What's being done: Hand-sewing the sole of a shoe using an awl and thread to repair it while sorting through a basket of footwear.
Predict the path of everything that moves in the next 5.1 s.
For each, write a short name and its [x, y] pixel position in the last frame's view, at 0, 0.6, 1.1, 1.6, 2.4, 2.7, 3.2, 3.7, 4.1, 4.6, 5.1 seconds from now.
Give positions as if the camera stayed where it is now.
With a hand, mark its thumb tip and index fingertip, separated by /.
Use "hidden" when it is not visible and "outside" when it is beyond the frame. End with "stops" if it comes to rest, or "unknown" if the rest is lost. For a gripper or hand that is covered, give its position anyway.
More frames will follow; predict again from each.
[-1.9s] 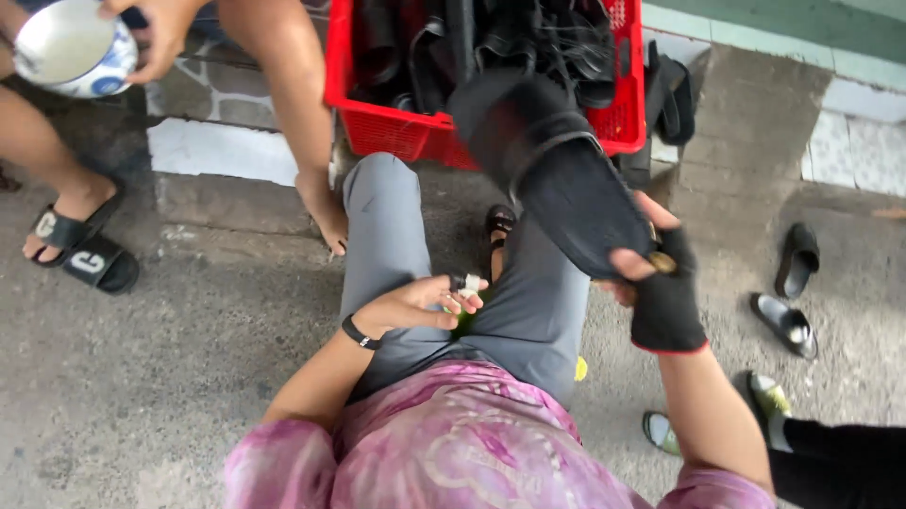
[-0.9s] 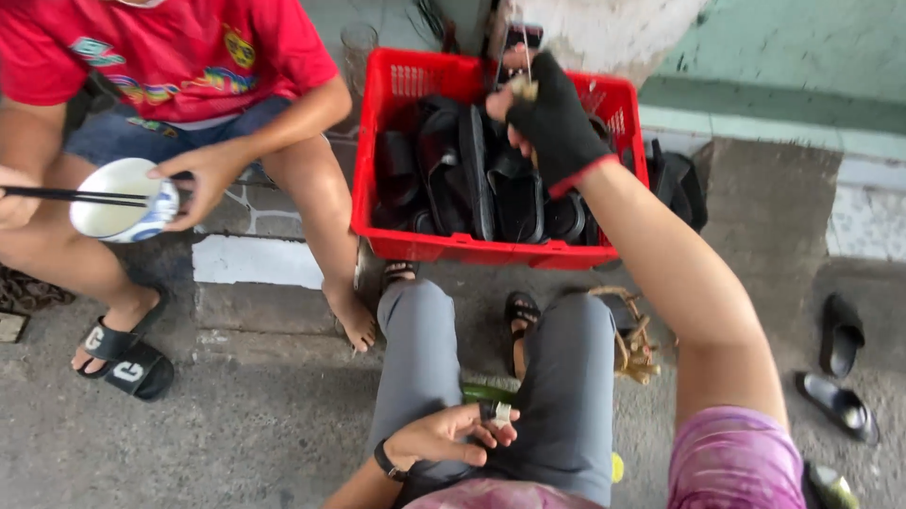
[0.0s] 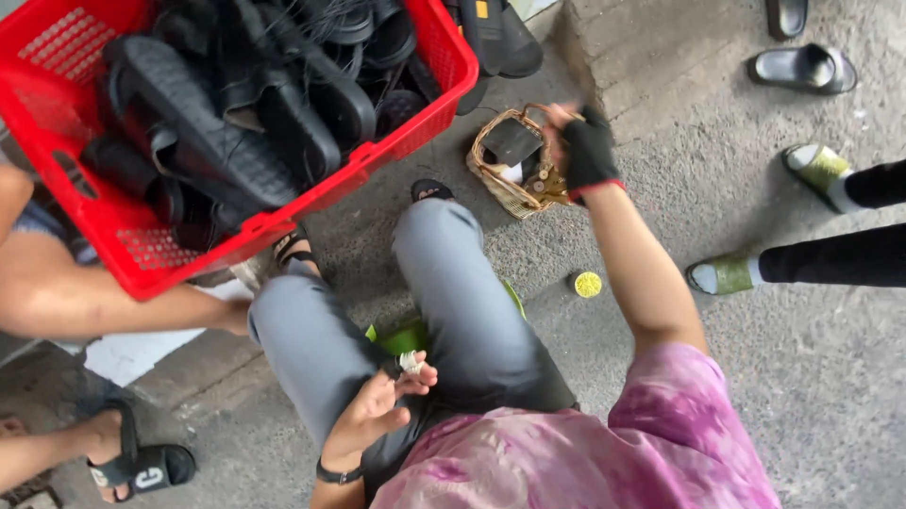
black slide sandal with logo strap: [484, 31] [476, 13] outside [488, 233] [401, 380] [410, 361] [419, 340] [403, 365] [410, 367] [413, 359] [414, 351]
wooden-handled awl: [569, 119] [560, 35] outside [645, 241] [502, 331] [615, 293] [599, 280] [571, 355] [485, 444] [472, 442] [464, 439]
left hand: [407, 413]/[419, 357] [390, 378]/[417, 333] [389, 398]/[410, 343] [410, 439]/[410, 382] [441, 408]/[418, 376] [442, 404]/[411, 371] [488, 426]/[426, 362] [484, 428]/[432, 370] [484, 432]/[423, 371] [483, 436]/[429, 370] [482, 437]/[432, 364]
right hand: [547, 111]/[555, 119] [486, 58]/[501, 36] outside [609, 231]/[602, 199] [511, 320]/[506, 296] [606, 299]/[613, 283] [596, 297]/[602, 269] [579, 355]/[567, 345] [504, 423]/[480, 410] [503, 416]/[466, 416] [497, 419]/[463, 411]

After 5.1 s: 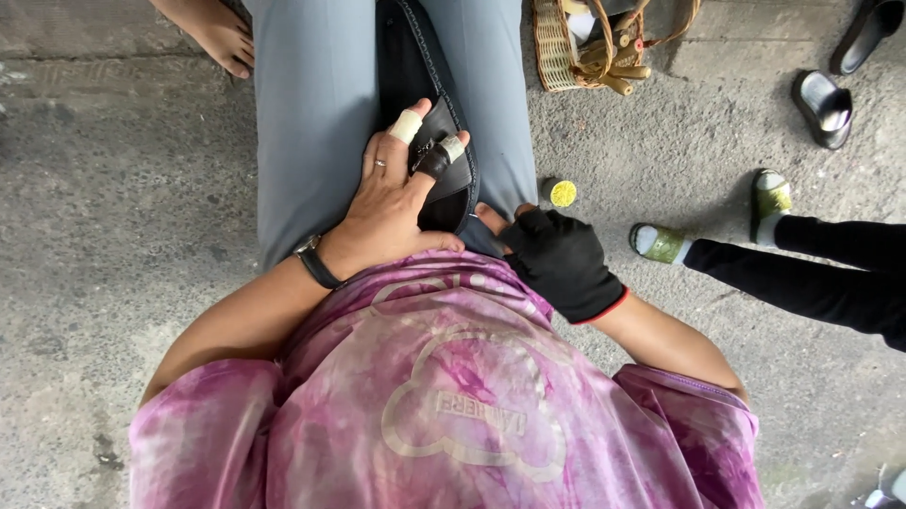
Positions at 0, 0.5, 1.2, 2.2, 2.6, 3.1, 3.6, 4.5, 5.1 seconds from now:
black slide sandal with logo strap: [428, 120] [411, 105] [425, 143] stops
wooden-handled awl: [507, 221] [474, 220] [507, 244] [517, 226] [491, 253] [517, 243] stops
black sewing thread: hidden hidden hidden [498, 249] [455, 318] [499, 371] [453, 234] [358, 149] hidden
left hand: [464, 252]/[467, 134] [460, 265]/[444, 167] [406, 171]/[375, 110] [496, 269]/[520, 234] [455, 345]/[405, 336] [493, 355]/[541, 312] [413, 282]/[440, 312] [74, 128]/[169, 127] [101, 101]/[146, 110]
right hand: [510, 233]/[477, 206] [480, 232]/[459, 198] outside [501, 291]/[482, 270] [492, 331]/[470, 304] [527, 467]/[496, 456] [468, 129]/[434, 113] [652, 144]/[664, 147] [637, 140]/[626, 139]

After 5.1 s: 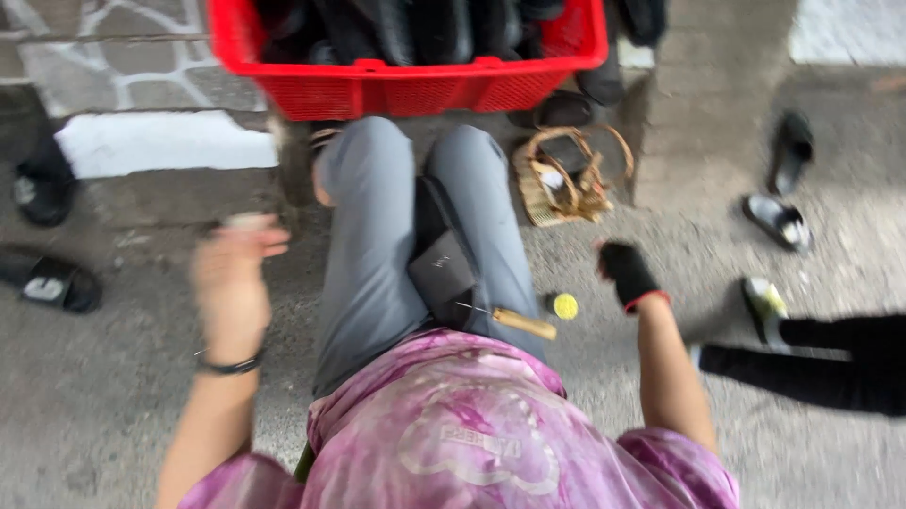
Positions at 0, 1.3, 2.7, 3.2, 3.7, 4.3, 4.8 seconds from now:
left hand: [255, 230]/[273, 236] [407, 254]/[360, 192] [414, 251]/[368, 186] [415, 251]/[368, 187] [412, 252]/[367, 187] [408, 243]/[381, 207] [480, 343]/[473, 328]
right hand: [605, 248]/[597, 248] [406, 138]/[408, 132] unknown

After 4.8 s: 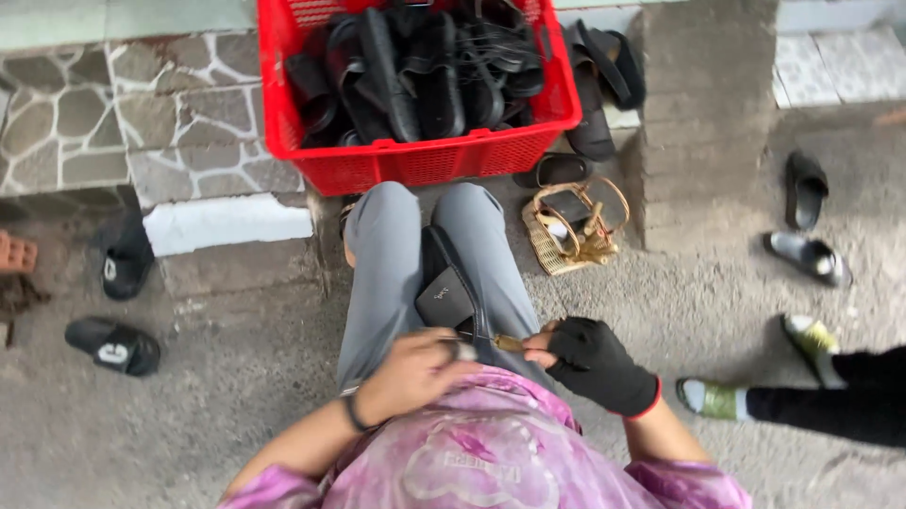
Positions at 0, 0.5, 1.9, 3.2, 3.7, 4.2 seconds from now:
wooden-handled awl: [510, 344] [510, 347] [493, 338] [708, 254] [512, 331] [792, 244]
black sewing thread: [474, 336] [388, 299] [452, 333] [466, 342] [439, 331] [342, 321]
left hand: [470, 367]/[465, 355] [10, 345]/[37, 338] [437, 347]/[446, 337] [451, 357]/[439, 341] [401, 320]/[390, 327] [147, 251]/[165, 230]
right hand: [533, 356]/[529, 344] [684, 276]/[684, 271] [468, 333]/[470, 329] [683, 257]/[688, 251] [502, 357]/[496, 326] [774, 233]/[773, 234]

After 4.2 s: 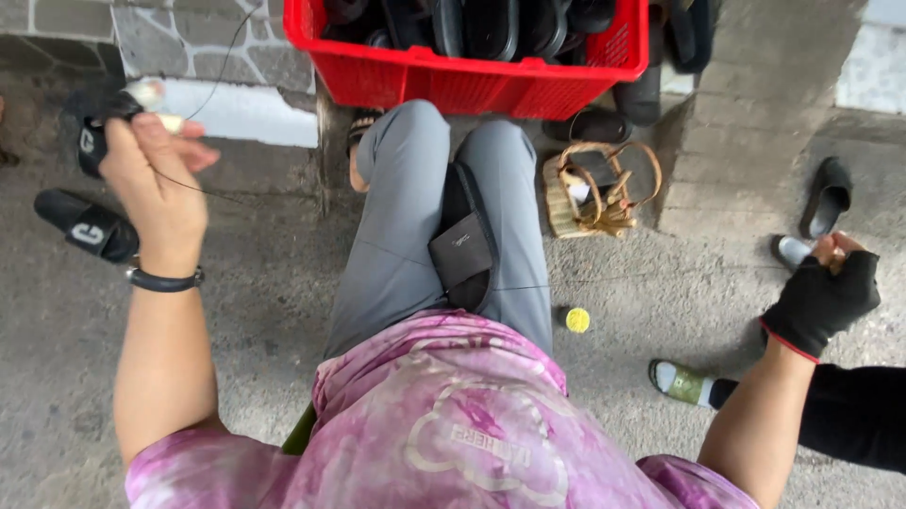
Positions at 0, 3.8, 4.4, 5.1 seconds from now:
black slide sandal with logo strap: [462, 240] [462, 240] [442, 281] [442, 274]
wooden-handled awl: [838, 254] [729, 88] [462, 196] [481, 199]
left hand: [148, 118]/[170, 97] [597, 222]/[630, 170] [172, 260]/[176, 270] outside
right hand: [827, 240]/[826, 241] [757, 43]/outside [445, 232]/[433, 157] [459, 234]/[466, 181]

